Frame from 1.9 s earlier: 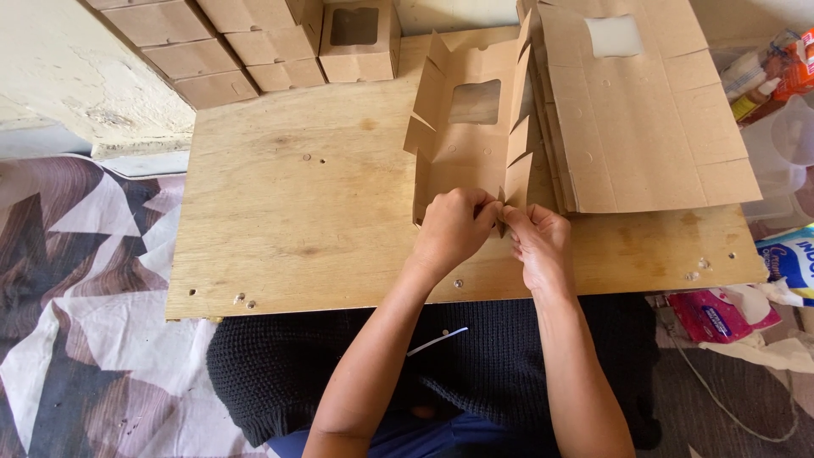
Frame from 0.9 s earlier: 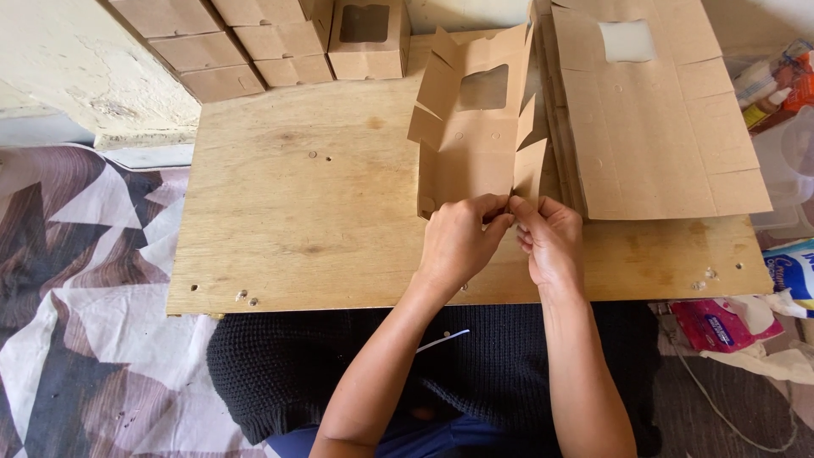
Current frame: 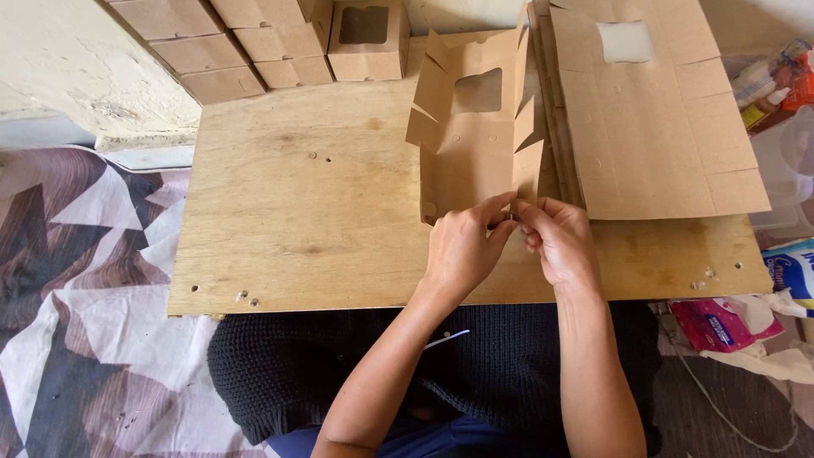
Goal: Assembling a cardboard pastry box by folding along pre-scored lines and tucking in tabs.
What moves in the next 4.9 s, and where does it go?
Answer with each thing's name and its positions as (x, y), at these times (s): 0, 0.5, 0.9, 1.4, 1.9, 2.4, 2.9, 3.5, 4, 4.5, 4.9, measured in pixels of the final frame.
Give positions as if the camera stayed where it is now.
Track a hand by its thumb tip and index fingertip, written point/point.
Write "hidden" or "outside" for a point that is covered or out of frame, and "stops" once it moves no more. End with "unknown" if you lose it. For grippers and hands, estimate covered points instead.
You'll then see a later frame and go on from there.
brown cardboard pastry box with window: (477, 130) (478, 130) (475, 125) (468, 132) (472, 133) (472, 130) (471, 128) (476, 128) (463, 120) (468, 126) (468, 129)
left hand: (505, 228)/(510, 200) (505, 227)/(510, 211) (495, 217)/(504, 204) (496, 211)/(493, 190) (487, 214)/(492, 205) (492, 214)/(498, 202) (484, 215)/(487, 217) (487, 216)/(490, 217) (481, 218)/(487, 219) (489, 214)/(486, 219) (481, 216)/(483, 219)
right hand: (514, 200)/(523, 217) (516, 202)/(523, 219) (519, 203)/(513, 209) (516, 207)/(516, 210) (512, 210)/(511, 213) (508, 206)/(508, 211) (497, 210)/(501, 213) (499, 210)/(504, 217) (493, 214)/(497, 219) (491, 200)/(497, 206) (500, 204)/(507, 214)

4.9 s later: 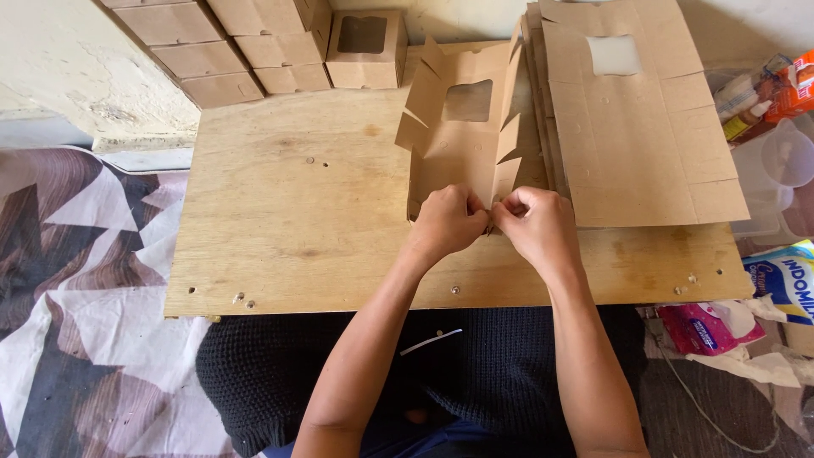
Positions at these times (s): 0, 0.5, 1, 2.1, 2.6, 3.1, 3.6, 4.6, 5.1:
left hand: (475, 221)/(478, 224) (484, 214)/(478, 214) (477, 212)/(474, 213) (486, 216)/(495, 215) (483, 217)/(490, 216) (481, 210)/(484, 208) (479, 197)/(488, 197) (444, 221)/(457, 216) (420, 170)/(412, 159)
right hand: (494, 209)/(501, 219) (493, 207)/(498, 198) (506, 207)/(497, 187) (497, 221)/(495, 186) (501, 225)/(489, 197) (504, 219)/(495, 208) (501, 212)/(496, 216) (505, 209)/(497, 217) (494, 189)/(485, 197)

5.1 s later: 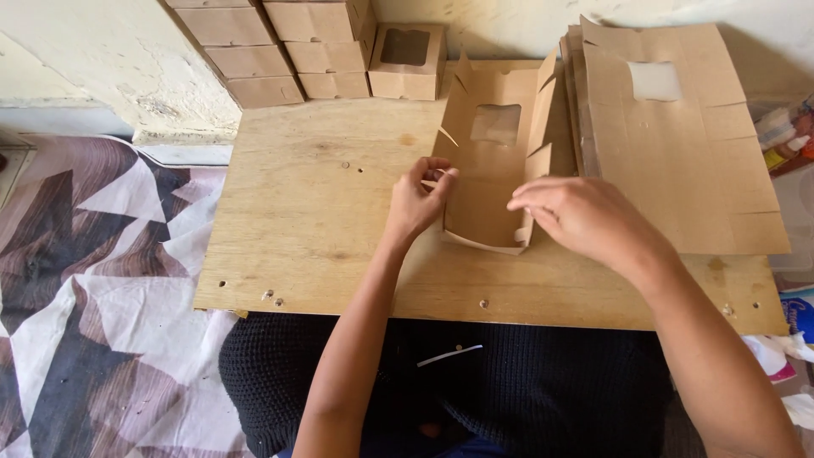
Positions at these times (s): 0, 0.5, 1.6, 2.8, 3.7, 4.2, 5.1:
brown cardboard pastry box with window: (493, 158) (504, 163) (523, 150) (531, 154) stops
left hand: (455, 177)/(447, 166) (463, 184)/(457, 166) (451, 177)/(449, 174) (460, 189)/(453, 177) (468, 181)/(456, 177) stops
right hand: (532, 200)/(521, 208) (450, 127)/(439, 126) (479, 167)/(493, 143) (478, 194)/(476, 177) (481, 180)/(480, 174) stops

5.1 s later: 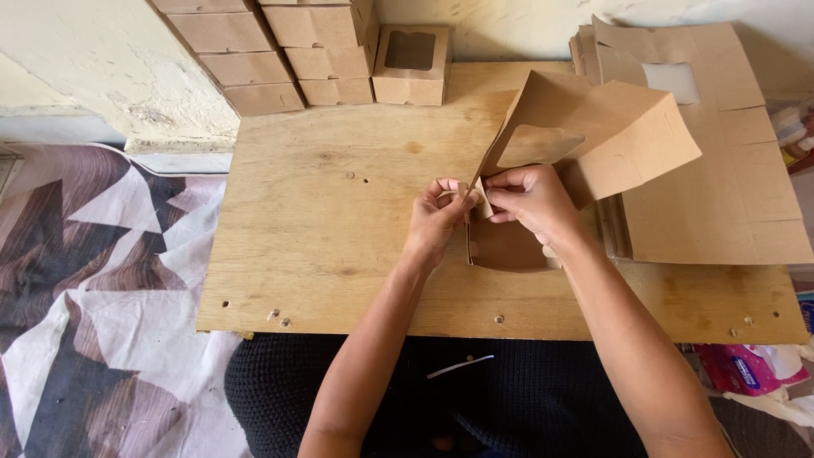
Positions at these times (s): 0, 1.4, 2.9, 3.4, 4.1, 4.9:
brown cardboard pastry box with window: (542, 163) (540, 164) (538, 170) (533, 168) (537, 168) (525, 170)
left hand: (479, 194)/(462, 187) (482, 199)/(460, 185) (489, 216)/(497, 223) (481, 209)/(481, 226) (487, 211)/(480, 229) (480, 220)/(479, 238)
right hand: (487, 195)/(485, 184) (485, 198)/(489, 197) (493, 198)/(491, 204) (498, 200)/(502, 209) (505, 206)/(508, 219) (521, 231)/(521, 229)

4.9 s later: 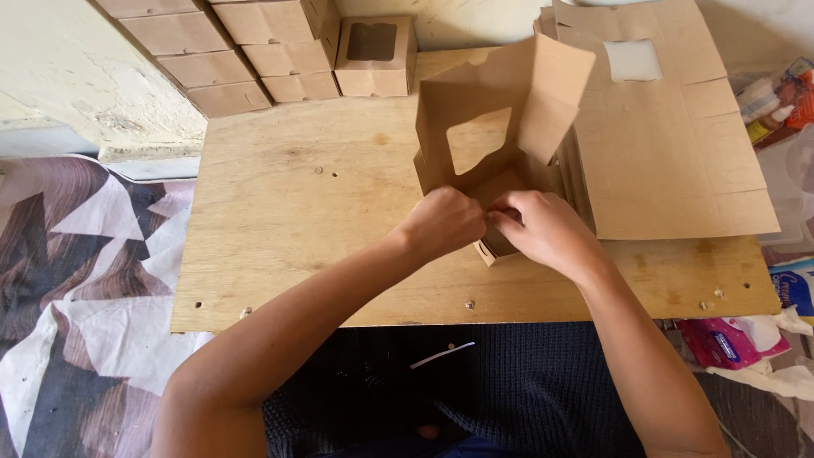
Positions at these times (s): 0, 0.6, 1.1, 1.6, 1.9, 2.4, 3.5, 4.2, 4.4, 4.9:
brown cardboard pastry box with window: (496, 158) (492, 163) (487, 167) (481, 173) (476, 170) (468, 170) (468, 190) (463, 152) (457, 151) (456, 148)
left hand: (456, 210)/(456, 228) (467, 218)/(466, 223) (435, 227)/(421, 205) (442, 206)/(434, 198) (418, 233)/(403, 236) (523, 179)/(506, 164) (494, 207)/(495, 193) (497, 180)/(498, 185) (490, 204)/(482, 172) (474, 173)/(477, 175)
right hand: (493, 218)/(495, 216) (489, 245)/(489, 237) (498, 230)/(483, 223) (557, 213)/(564, 188) (519, 235)/(528, 208) (488, 253)/(499, 227) (504, 208)/(502, 198) (512, 200)/(493, 202) (516, 200)/(497, 196) (483, 200)/(490, 201)

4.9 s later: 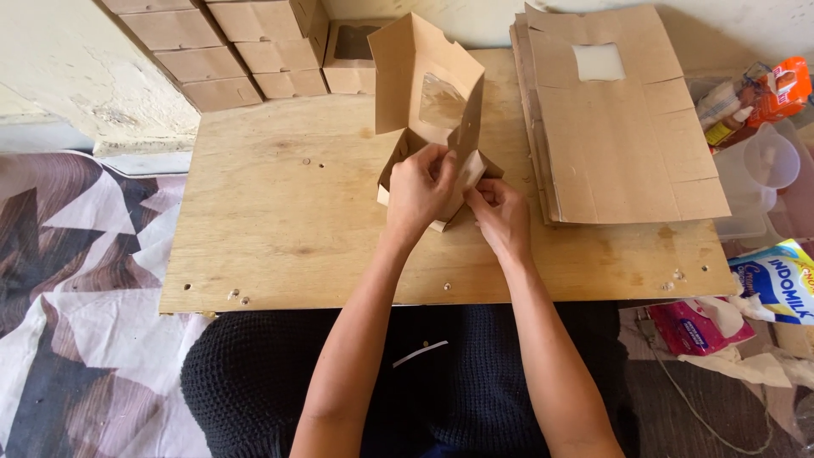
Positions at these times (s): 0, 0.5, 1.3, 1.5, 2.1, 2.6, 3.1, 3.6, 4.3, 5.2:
brown cardboard pastry box with window: (435, 137) (438, 144) (436, 134) (446, 133) (439, 135) (425, 145) stops
left hand: (451, 159)/(455, 162) (450, 169)/(451, 173) (471, 149)/(470, 183) (477, 149)/(476, 164) (497, 168)/(489, 162) (450, 136)/(452, 137) (436, 185)/(442, 187) (442, 188)/(450, 178) (454, 183)/(463, 169) (451, 174)/(458, 166)
right hand: (462, 188)/(470, 190) (473, 188)/(470, 189) (472, 185)/(469, 178) (475, 187)/(469, 187) (468, 200)/(474, 216) (478, 203)/(470, 195) (478, 189)/(469, 184) (473, 175)/(469, 182) (470, 172)/(477, 182) (469, 171)/(467, 179)

